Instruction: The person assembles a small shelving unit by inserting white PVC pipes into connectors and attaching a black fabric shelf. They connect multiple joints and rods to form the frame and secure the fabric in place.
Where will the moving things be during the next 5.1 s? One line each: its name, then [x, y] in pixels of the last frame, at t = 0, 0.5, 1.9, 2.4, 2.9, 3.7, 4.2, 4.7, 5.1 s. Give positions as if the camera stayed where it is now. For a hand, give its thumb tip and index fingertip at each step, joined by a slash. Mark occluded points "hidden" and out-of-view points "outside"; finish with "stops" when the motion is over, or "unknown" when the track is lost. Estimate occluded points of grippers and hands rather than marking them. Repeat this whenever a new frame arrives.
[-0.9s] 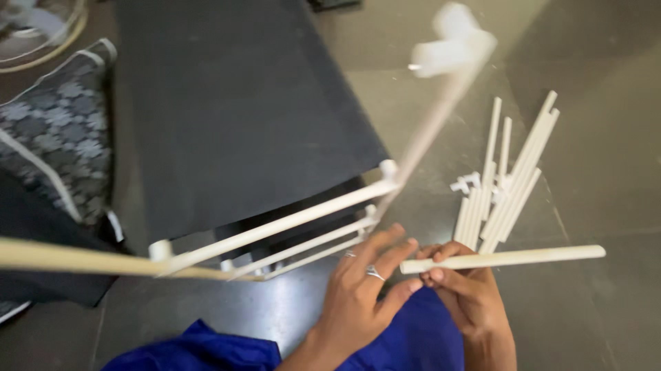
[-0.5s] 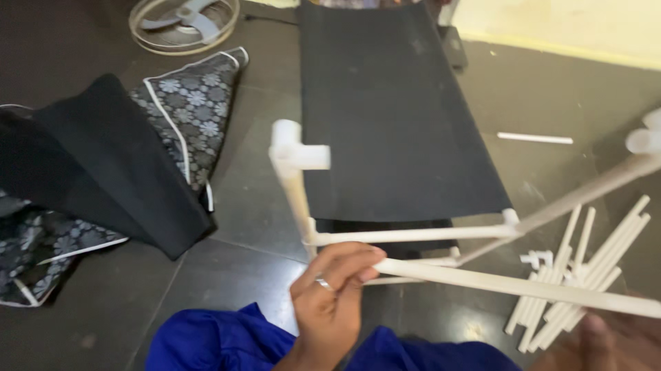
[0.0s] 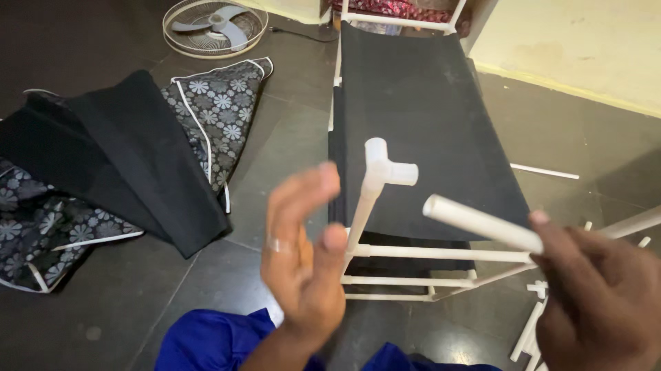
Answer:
white PVC pipe: [522, 238] [518, 208] [509, 195] [491, 176] [484, 174] [468, 165] [493, 170] [471, 168] [478, 172]
white pipe rack with black fabric shelves: [418, 160] [424, 159] [405, 157] [403, 153] [407, 150] [401, 148] [414, 170] [413, 155] [421, 157]
left hand: [342, 228]/[336, 189] [379, 132]/[438, 125] [635, 226]/[645, 197] [612, 198]/[604, 198] [621, 195]/[650, 168] [609, 198]/[613, 188] [563, 161]/[552, 110] [338, 34]/[409, 74] [326, 53]/[386, 83]
right hand: [543, 255]/[529, 218] [545, 228]/[528, 194] outside outside outside/[658, 165] outside/[660, 154] outside outside/[624, 68] outside

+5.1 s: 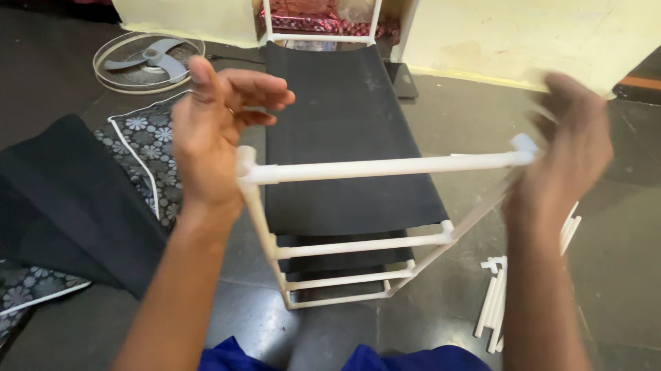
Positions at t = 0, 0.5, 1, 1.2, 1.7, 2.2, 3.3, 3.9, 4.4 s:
white PVC pipe: [390, 167] [406, 158] [590, 137] hidden hidden hidden hidden hidden hidden
white pipe rack with black fabric shelves: [349, 160] [351, 154] [359, 164] [380, 168] [375, 182] [354, 176] [425, 169] [431, 181] [434, 181]
left hand: [192, 78]/[277, 97] [287, 159]/[289, 160] [283, 167]/[269, 152] [221, 150]/[170, 131] [219, 212]/[223, 215] [385, 331]/[372, 305] [499, 232]/[491, 209] [500, 231]/[485, 209] [502, 230]/[485, 210]
right hand: [593, 96]/[550, 80] [244, 282]/[280, 235] [454, 244]/[456, 251] [542, 246]/[577, 243] [461, 218]/[448, 226] [426, 216]/[411, 233] [497, 333]/[499, 334] [512, 339]/[519, 342] [528, 330]/[538, 324]

